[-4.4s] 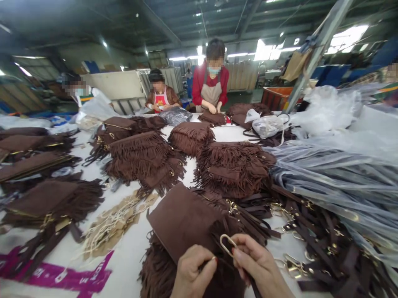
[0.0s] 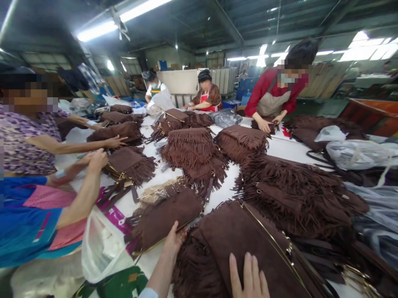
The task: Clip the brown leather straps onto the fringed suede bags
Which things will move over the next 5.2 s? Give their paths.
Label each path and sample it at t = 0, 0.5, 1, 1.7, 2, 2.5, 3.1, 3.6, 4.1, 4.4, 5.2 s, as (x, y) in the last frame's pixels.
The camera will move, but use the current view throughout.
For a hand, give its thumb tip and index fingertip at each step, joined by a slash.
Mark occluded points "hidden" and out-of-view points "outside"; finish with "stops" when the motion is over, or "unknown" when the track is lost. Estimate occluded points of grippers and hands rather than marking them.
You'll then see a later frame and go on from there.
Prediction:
brown fringed suede bag: (246, 244) (246, 244) (246, 258) (241, 246) (243, 244) (231, 237) (234, 230) (229, 211) (218, 236) (218, 237) (227, 237)
left hand: (179, 221)/(182, 224) (198, 230)/(198, 223) (229, 220)/(218, 217) (232, 233)/(228, 211) (224, 240)/(219, 218) (229, 248)/(226, 229) (241, 242)/(238, 220) (245, 242)/(267, 228) (227, 264)/(254, 248) (250, 267)/(268, 251) unknown

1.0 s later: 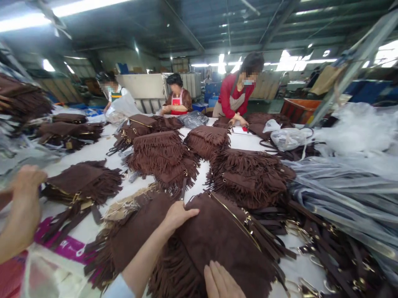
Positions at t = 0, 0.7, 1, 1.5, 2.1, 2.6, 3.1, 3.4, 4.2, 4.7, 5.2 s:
brown fringed suede bag: (218, 240) (211, 230) (211, 228) (199, 224) (203, 218) (197, 202) (192, 229) (192, 230) (200, 227) (206, 225) (202, 226)
brown leather strap with gold clasp: hidden hidden hidden hidden hidden hidden hidden hidden hidden outside (320, 297)
left hand: (198, 211)/(188, 211) (196, 218)/(193, 201) (188, 227)/(185, 209) (192, 231)/(190, 217) (203, 224)/(201, 206) (206, 223)/(218, 204) (199, 249)/(219, 227) (217, 244)/(229, 226) unknown

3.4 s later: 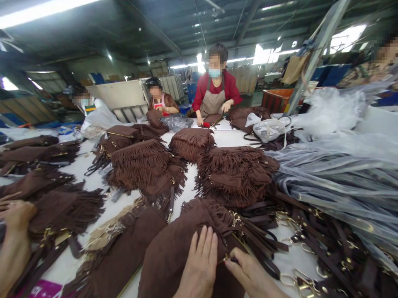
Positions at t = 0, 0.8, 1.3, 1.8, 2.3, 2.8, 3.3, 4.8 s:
brown fringed suede bag: (183, 244) (194, 238) (200, 234) (197, 235) (191, 242) (189, 245) (191, 241) (183, 252)
brown leather strap with gold clasp: hidden hidden (332, 294) (316, 287) (271, 262) (247, 270) (245, 271) (235, 252)

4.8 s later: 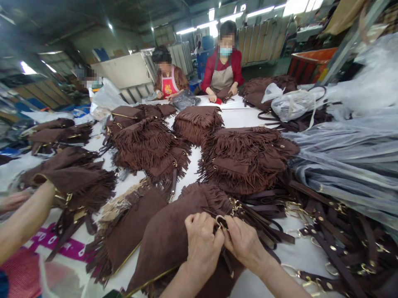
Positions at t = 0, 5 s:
brown fringed suede bag: (177, 236) (133, 221)
left hand: (216, 228)/(218, 232) (202, 220)/(208, 204)
right hand: (226, 230)/(223, 218) (226, 259)/(221, 260)

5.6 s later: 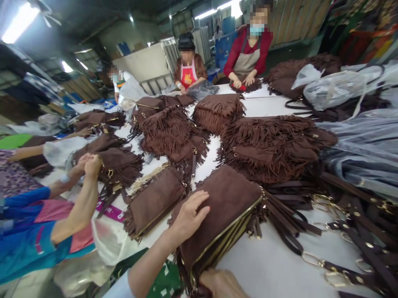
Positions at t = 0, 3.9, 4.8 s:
brown leather strap with gold clasp: hidden (279, 257) (268, 255)
left hand: (207, 207)/(210, 196) (281, 242)/(273, 257) (241, 235)/(245, 237)
right hand: outside (274, 236)/(255, 233) (260, 254)/(254, 242)

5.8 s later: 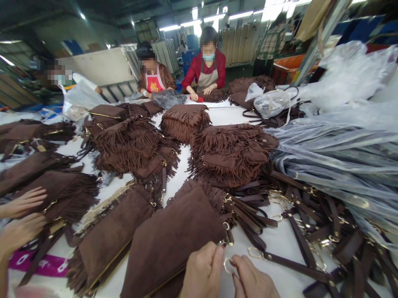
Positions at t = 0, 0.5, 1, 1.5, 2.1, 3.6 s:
brown fringed suede bag: (174, 240) (171, 238) (171, 239) (170, 239) (168, 239) (166, 228)
brown leather strap with gold clasp: (234, 272) (236, 232) (224, 222) (224, 223) (223, 229) (181, 191)
left hand: (221, 247)/(221, 261) (219, 230)/(219, 220) (213, 223)/(220, 222) (213, 221)/(218, 223) (215, 219)/(219, 222) (130, 234)/(141, 212)

